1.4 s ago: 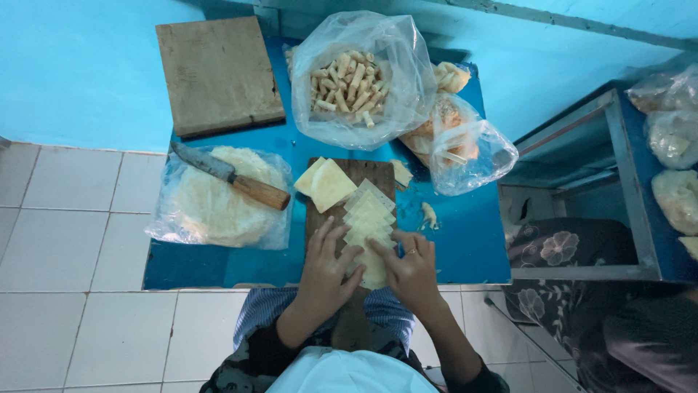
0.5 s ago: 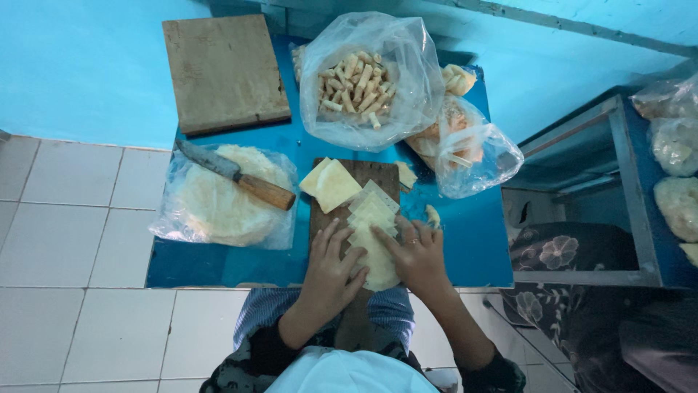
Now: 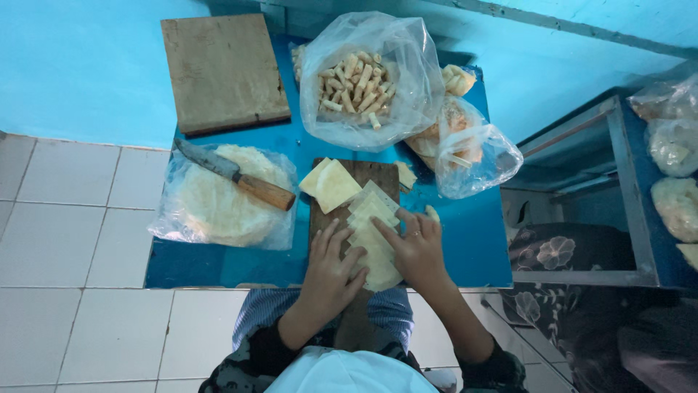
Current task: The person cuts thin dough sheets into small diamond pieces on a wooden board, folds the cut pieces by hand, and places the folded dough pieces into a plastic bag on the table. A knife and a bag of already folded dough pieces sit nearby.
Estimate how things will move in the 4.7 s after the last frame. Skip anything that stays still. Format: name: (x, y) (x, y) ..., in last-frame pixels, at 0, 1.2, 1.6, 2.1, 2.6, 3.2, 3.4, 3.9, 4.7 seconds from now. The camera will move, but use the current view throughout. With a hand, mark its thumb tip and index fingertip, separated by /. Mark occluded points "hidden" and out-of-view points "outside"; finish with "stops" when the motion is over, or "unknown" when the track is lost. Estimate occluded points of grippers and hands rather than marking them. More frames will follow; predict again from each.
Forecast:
right hand: (393, 241)/(374, 220) (405, 226)/(381, 204) (399, 218)/(379, 194) (397, 204)/(372, 178) (403, 206)/(377, 186) (399, 204)/(379, 179) (397, 203)/(374, 181) (458, 156)/(477, 146) (468, 157)/(496, 152)

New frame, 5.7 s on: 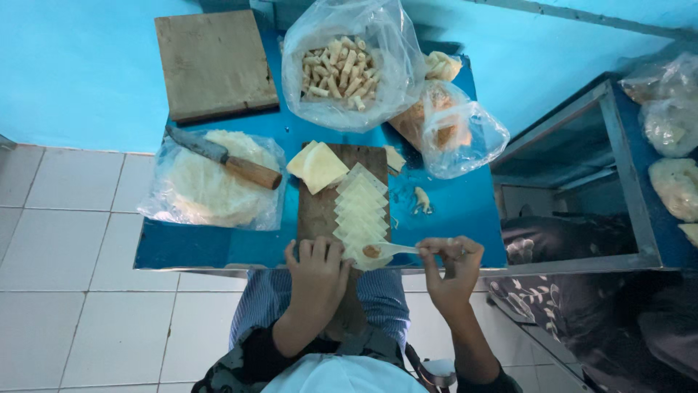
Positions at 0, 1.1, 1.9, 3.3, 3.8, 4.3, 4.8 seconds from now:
small white plastic spoon: (393, 249) (382, 250) (451, 147) stops
left hand: (349, 263)/(341, 249) (354, 258)/(355, 244) (361, 258)/(362, 247) (364, 259)/(365, 251) (365, 260)/(362, 255) (365, 253)/(361, 250) (363, 248)/(359, 246)
right hand: (422, 251)/(450, 241) (417, 262)/(429, 267) (443, 181)/(464, 165) (373, 263)/(388, 252) (380, 254)/(396, 236) (377, 258)/(384, 242) (378, 248)/(379, 231)

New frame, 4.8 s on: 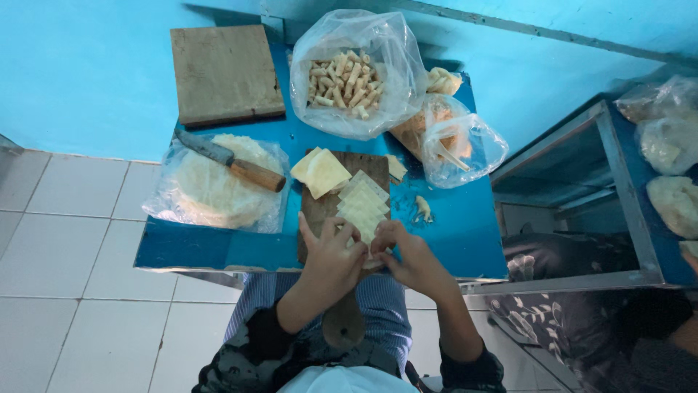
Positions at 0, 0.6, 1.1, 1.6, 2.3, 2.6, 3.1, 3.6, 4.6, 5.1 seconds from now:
thin pale dough wrapper: (371, 260) (369, 257) (369, 253) (368, 248) (363, 231) (371, 222) (376, 243) (405, 117) hidden hidden
left hand: (363, 258)/(359, 256) (365, 254)/(360, 253) (363, 251)/(359, 249) (362, 250)/(358, 248) (350, 241)/(353, 224) (365, 247)/(362, 221) (366, 244)/(354, 211) (349, 237)/(341, 215) (349, 239)/(332, 207) (344, 254)/(331, 233)
right hand: (378, 258)/(380, 240) (377, 259)/(380, 244) (375, 252)/(375, 239) (377, 254)/(380, 242) (373, 240)/(374, 225) (385, 232)/(404, 207) (384, 242)/(385, 212) (418, 141)/(447, 111) (447, 155)/(463, 147) (442, 150)/(459, 142)

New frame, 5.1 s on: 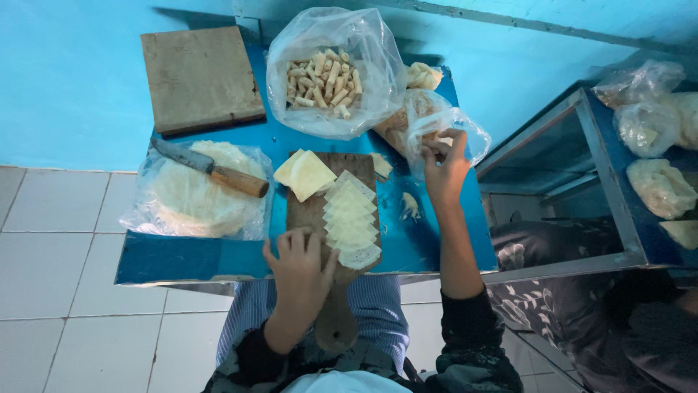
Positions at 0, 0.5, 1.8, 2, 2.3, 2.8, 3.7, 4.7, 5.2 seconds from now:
small white plastic spoon: (434, 147) (441, 145) (437, 138) (444, 138) (452, 141) (400, 220) (388, 238) (453, 153) (450, 151)
left hand: (335, 255)/(321, 235) (346, 260)/(338, 251) (340, 254)/(335, 236) (341, 255)/(336, 236) (338, 254)/(335, 235) (338, 255)/(336, 235) (341, 255)/(340, 237) stops
right hand: (427, 145)/(444, 136) (455, 142)/(476, 139) (428, 137)/(447, 134) (443, 138)/(463, 136) (470, 142)/(492, 144) (430, 215)/(452, 208) (421, 248)/(436, 255) (470, 149)/(491, 147) (460, 150)/(473, 152)

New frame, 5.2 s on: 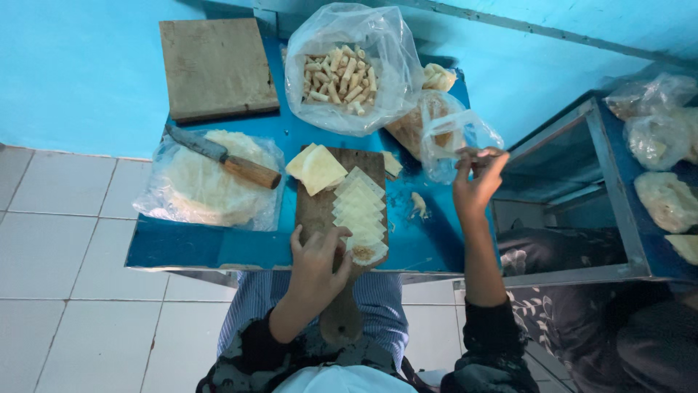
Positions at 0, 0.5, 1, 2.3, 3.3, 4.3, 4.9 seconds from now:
small white plastic spoon: (458, 154) (461, 152) (467, 173) (478, 164) (444, 156) stops
left hand: (348, 253)/(348, 235) (348, 254)/(347, 235) (345, 253)/(347, 235) (354, 248)/(355, 235) (361, 256)/(361, 249) stops
right hand: (468, 154)/(481, 156) (486, 153)/(507, 154) (492, 180)/(517, 182) (501, 180)/(515, 185) (384, 248)/(403, 234) (373, 267)/(379, 250) (372, 260)/(380, 241)

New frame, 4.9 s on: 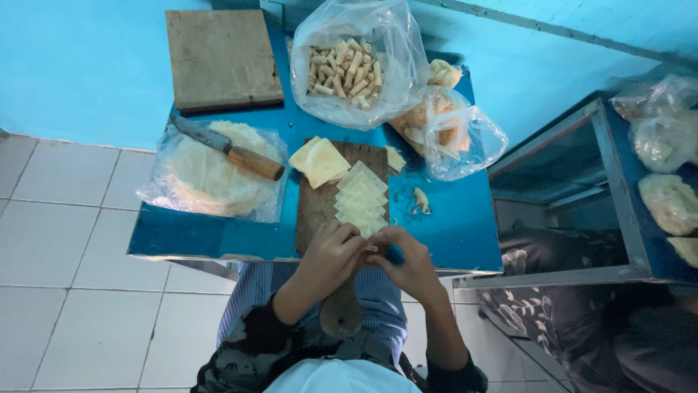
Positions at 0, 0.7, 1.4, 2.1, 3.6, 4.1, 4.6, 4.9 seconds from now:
thin pale dough wrapper: (369, 248) (364, 246) (363, 237) (363, 231) (358, 219) (360, 214) (379, 228) (418, 114)
left hand: (360, 253)/(361, 246) (354, 248)/(357, 243) (355, 241)/(354, 239) (354, 243)/(354, 237) (351, 228)/(351, 214) (354, 229)/(346, 200) (344, 223)/(331, 195) (343, 224)/(332, 199)
right hand: (373, 255)/(381, 236) (372, 251)/(376, 237) (374, 241)/(374, 216) (372, 240)/(369, 208) (373, 240)/(365, 222) (368, 223)/(384, 190) (379, 226)/(368, 181) (417, 119)/(444, 77)

